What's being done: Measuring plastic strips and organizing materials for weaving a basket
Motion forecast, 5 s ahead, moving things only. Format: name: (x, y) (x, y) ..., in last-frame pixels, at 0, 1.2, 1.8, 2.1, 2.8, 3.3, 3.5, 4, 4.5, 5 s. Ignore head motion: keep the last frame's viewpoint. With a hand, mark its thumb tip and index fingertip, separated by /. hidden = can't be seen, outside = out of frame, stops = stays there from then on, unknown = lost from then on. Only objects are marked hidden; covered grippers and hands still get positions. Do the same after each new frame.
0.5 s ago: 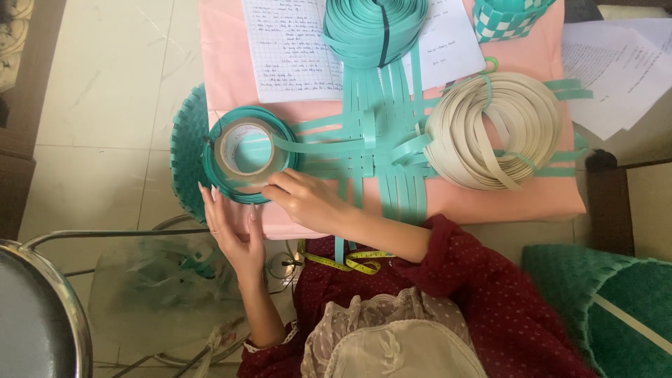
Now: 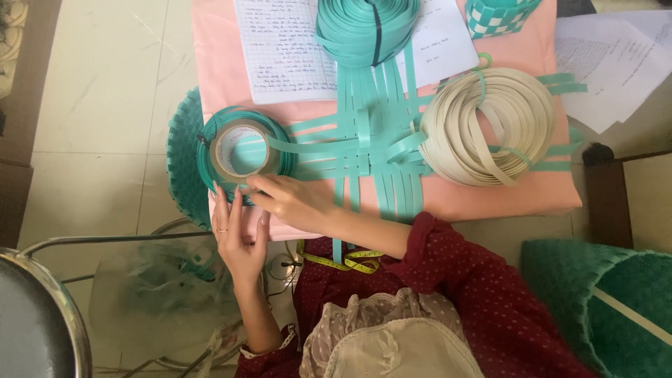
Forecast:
left hand: (264, 213)/(236, 190) (285, 216)/(252, 197) (285, 222)/(265, 206) (285, 223)/(266, 206) (289, 225)/(275, 204) (293, 227)/(282, 203) (294, 228)/(296, 201) (294, 228)/(299, 202) stops
right hand: (260, 195)/(253, 198) (512, 193)/(502, 202) (504, 187)/(492, 201) stops

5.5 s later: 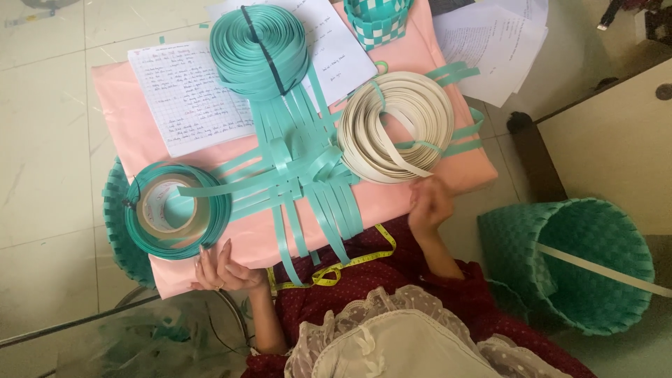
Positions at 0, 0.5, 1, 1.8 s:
right hand: (428, 178)/(410, 188) (431, 79)/(429, 64) (430, 80)/(431, 63) (435, 81)/(444, 59)

